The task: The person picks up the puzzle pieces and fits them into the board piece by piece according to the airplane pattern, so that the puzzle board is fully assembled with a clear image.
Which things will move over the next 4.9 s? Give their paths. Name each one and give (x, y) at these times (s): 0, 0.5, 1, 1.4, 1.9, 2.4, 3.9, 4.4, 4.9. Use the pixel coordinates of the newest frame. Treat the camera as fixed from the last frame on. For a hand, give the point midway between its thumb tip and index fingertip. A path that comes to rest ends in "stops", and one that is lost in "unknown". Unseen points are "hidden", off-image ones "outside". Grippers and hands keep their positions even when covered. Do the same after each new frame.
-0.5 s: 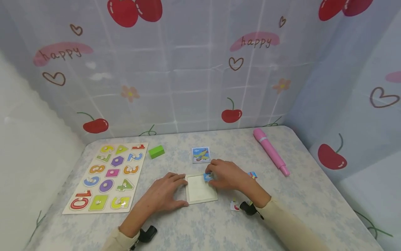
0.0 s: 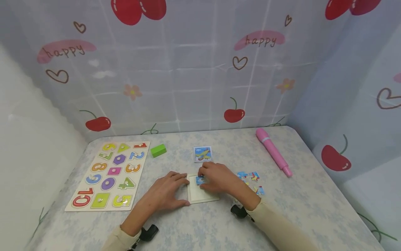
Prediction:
blue sky edge puzzle piece: (242, 175) (242, 175) (242, 175) (242, 175) (242, 175) (242, 175) (240, 174) (230, 170) (220, 170)
right hand: (202, 183) (196, 183) (195, 183) (194, 183) (204, 181) (232, 174) (242, 175) (233, 172) (222, 172)

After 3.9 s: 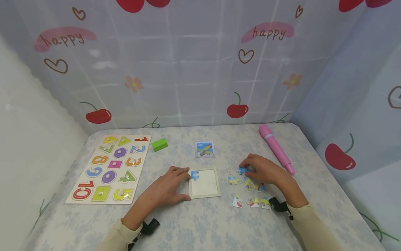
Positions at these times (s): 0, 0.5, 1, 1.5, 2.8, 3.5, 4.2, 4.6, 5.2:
blue sky edge puzzle piece: (242, 171) (232, 167) (222, 166) (212, 168) (203, 174) stops
right hand: (244, 172) (235, 169) (224, 169) (214, 170) (206, 177) (208, 176) (232, 173) (244, 172) (255, 175)

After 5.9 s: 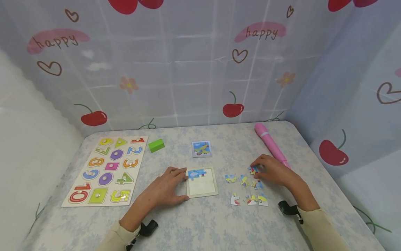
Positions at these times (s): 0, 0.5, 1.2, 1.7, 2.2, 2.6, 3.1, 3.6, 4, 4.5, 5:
airplane tail corner puzzle piece: (253, 169) (246, 168) (230, 164) (220, 164) (212, 168) (208, 172) stops
right hand: (253, 172) (247, 170) (230, 167) (221, 167) (214, 171) (210, 174) (209, 175) (209, 177) (213, 174) (229, 175) (232, 180)

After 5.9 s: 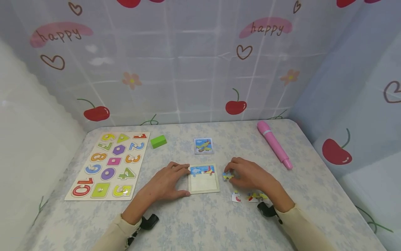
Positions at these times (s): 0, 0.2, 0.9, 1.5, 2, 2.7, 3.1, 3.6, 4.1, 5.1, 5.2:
blue and yellow puzzle piece: (228, 176) (226, 177) (216, 175) (206, 177) (198, 179) (195, 178) stops
right hand: (230, 178) (228, 179) (218, 177) (208, 178) (200, 180) (197, 180) (197, 181) (203, 179) (216, 176) (241, 177) (243, 179)

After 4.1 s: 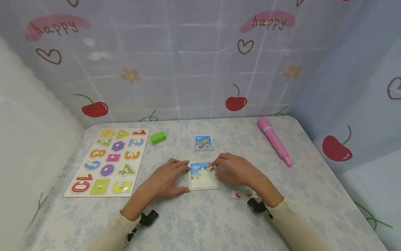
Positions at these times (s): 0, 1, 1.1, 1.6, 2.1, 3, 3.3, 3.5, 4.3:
yellow airplane body puzzle piece: (245, 173) (245, 173) (245, 173) (247, 174) (247, 175) (231, 170) (226, 169) (222, 168) (210, 171)
right hand: (216, 173) (241, 174) (243, 176) (247, 179) (247, 179) (232, 174) (227, 174) (223, 173) (210, 175)

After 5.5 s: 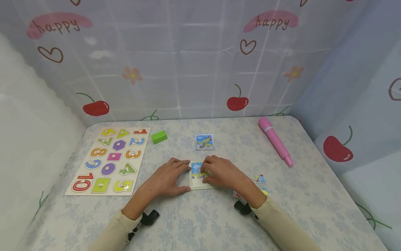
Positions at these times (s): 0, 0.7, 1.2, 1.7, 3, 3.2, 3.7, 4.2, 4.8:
blue wing-tip puzzle piece: (259, 179) hidden hidden hidden (261, 180) (261, 179) (252, 176) (237, 172) (224, 171)
right hand: (204, 178) (219, 174) (219, 178) (237, 178) (263, 182) (262, 182) (254, 179) (240, 176) (226, 174)

